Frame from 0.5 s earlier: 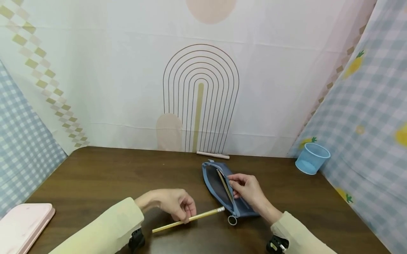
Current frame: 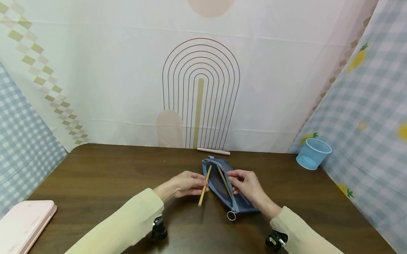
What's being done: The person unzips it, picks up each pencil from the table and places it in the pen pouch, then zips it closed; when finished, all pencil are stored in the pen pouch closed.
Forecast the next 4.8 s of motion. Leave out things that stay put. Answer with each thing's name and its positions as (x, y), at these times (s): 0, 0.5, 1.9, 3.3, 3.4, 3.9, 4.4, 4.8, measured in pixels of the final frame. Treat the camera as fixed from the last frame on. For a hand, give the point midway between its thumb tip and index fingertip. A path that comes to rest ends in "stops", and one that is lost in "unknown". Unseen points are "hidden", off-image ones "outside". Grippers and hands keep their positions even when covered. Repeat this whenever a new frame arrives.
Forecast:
yellow pencil: (205, 186) (218, 186) (219, 186) hidden hidden hidden (227, 186) (224, 185)
left hand: (209, 182) (221, 182) (223, 186) (199, 167) (199, 167) (201, 177) (197, 180) (193, 182)
right hand: (229, 176) (225, 177) (224, 179) (233, 182) (234, 182) (233, 188) (260, 198) (257, 198)

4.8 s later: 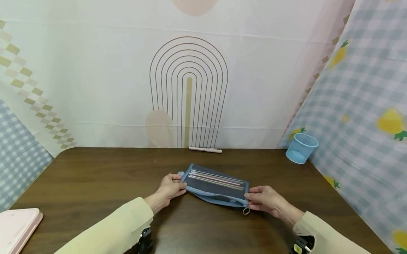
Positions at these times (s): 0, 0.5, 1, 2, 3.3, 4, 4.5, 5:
blue mesh zipper pen pouch: (216, 186) (209, 182) (207, 180) (206, 180) (209, 181) (208, 181) (206, 180) (203, 180)
yellow pencil: (216, 183) (210, 178) (208, 178) (207, 178) (209, 178) (208, 178) (205, 178) (202, 179)
left hand: (185, 181) (178, 173) (229, 207) (231, 203) (177, 195) (168, 196) (174, 177) (173, 179)
right hand: (248, 194) (241, 189) (239, 188) (237, 188) (241, 183) (241, 181) (238, 178) (235, 176)

